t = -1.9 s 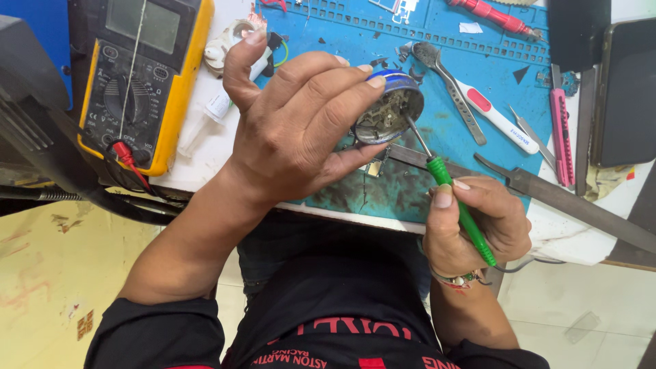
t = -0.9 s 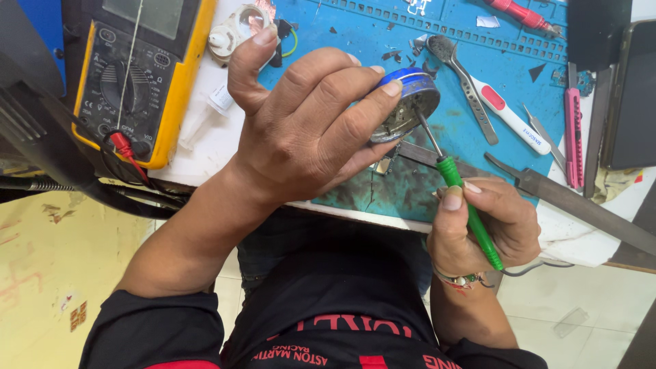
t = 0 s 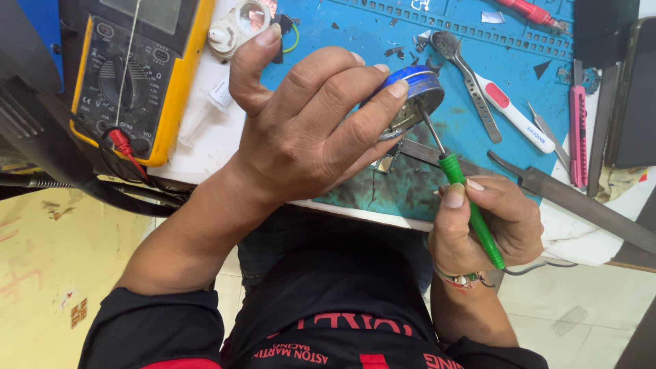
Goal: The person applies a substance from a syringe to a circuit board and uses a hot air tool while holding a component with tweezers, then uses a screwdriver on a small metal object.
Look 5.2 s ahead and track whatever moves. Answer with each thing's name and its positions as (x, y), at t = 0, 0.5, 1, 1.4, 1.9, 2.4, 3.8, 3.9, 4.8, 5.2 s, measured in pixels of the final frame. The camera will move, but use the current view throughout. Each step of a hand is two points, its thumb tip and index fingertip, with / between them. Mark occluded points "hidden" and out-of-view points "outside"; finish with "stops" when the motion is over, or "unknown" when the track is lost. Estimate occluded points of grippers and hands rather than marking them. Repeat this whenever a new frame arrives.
small round blue metal tin: (407, 103) (406, 102) (406, 102) (402, 101) (405, 101) (404, 102) (405, 102) (404, 100) (440, 195) (448, 188)
green-handled soldering iron: (460, 186) (459, 184) (461, 182) (473, 181) (476, 178) (475, 179) (473, 179) (477, 182) (554, 268) (573, 277)
left hand: (370, 134)/(386, 94) (368, 129)/(388, 96) (369, 127)/(385, 96) (375, 129)/(377, 96) (375, 131)/(375, 98) (373, 132)/(373, 96) (374, 132)/(373, 97) (374, 129)/(371, 87) (441, 221)/(430, 168) (449, 218)/(442, 166)
right hand: (459, 187)/(479, 188) (456, 185)/(477, 187) (467, 187)/(482, 189) (491, 184)/(497, 186) (494, 180)/(497, 182) (492, 182)/(498, 185) (491, 183)/(498, 185) (496, 187)/(505, 184) (561, 251)/(570, 255) (575, 269)/(577, 268)

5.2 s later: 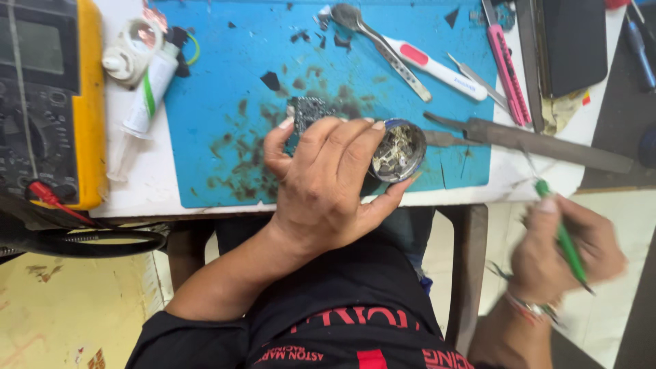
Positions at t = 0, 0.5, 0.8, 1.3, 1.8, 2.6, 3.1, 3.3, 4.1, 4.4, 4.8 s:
small round blue metal tin: (395, 151) (399, 148) (396, 140) (398, 134) (399, 135) (244, 79) (239, 87) stops
green-handled soldering iron: (552, 210) (552, 203) (466, 195) (463, 190) (462, 190) (499, 170) (419, 167) (414, 164) stops
small circuit board: (313, 116) (313, 116) (313, 116) (313, 116) (313, 116) (313, 116) (313, 116) (297, 106) (300, 102) stops
left hand: (403, 180)/(379, 130) (402, 175)/(380, 126) (400, 167)/(376, 124) (393, 157)/(380, 118) (395, 158)/(383, 119) (276, 108)/(208, 61) (309, 142)/(294, 125) (317, 152)/(307, 136) stops
right hand: (552, 201)/(555, 200) (552, 206)/(560, 198) (466, 185)/(476, 190) (457, 176)/(469, 182) (458, 177)/(471, 183) (532, 172)/(514, 179) (412, 157)/(425, 158) (404, 152)/(418, 152) (400, 152)/(416, 158) stops

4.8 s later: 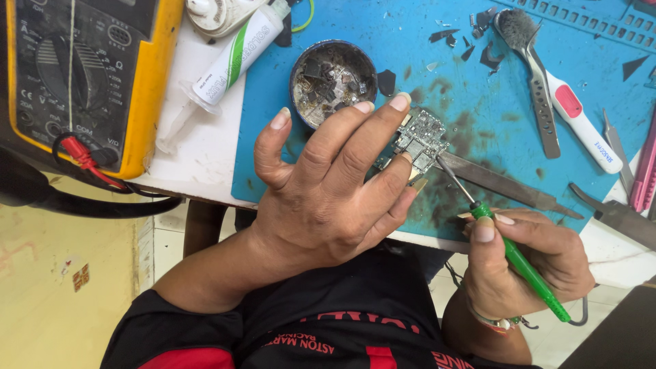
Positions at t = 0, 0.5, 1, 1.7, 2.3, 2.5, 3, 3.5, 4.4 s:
green-handled soldering iron: (498, 233) (499, 234) (498, 236) (499, 237) (497, 237) (498, 238) (516, 246) (527, 255) (524, 260)
left hand: (396, 190)/(391, 166) (397, 192)/(391, 168) (398, 191)/(392, 168) (398, 192)/(394, 166) (397, 193)/(393, 167) (397, 193)/(393, 167) (397, 207)/(392, 174) (314, 121)/(315, 110) (338, 110)/(328, 100)
right hand: (488, 215)/(505, 227) (487, 217)/(504, 229) (485, 217)/(502, 229) (485, 219)/(502, 231) (484, 218)/(502, 230) (485, 219)/(500, 231) (516, 234)/(531, 240) (529, 244)/(541, 244) (524, 248)/(543, 246)

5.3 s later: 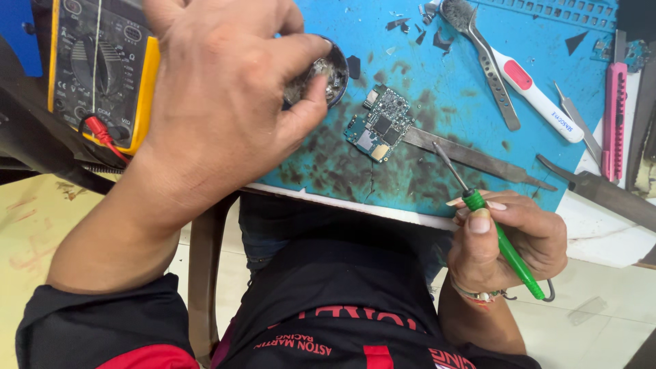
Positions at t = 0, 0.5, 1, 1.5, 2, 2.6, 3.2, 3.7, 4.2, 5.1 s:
green-handled soldering iron: (488, 220) (485, 225) (486, 191) (459, 218) (494, 203) (462, 209) (457, 211) stops
left hand: (303, 83)/(303, 74) (307, 77)/(301, 83) (376, 159)/(390, 133) (373, 208)/(406, 192) (374, 158)/(375, 134) (380, 164)/(383, 142) stops
right hand: (485, 211)/(505, 208) (481, 215)/(502, 211) (426, 211)/(477, 183) (416, 204)/(447, 201) (492, 209)/(488, 175) (445, 193)/(464, 190) (441, 191)/(458, 187) (438, 192)/(456, 189) stops

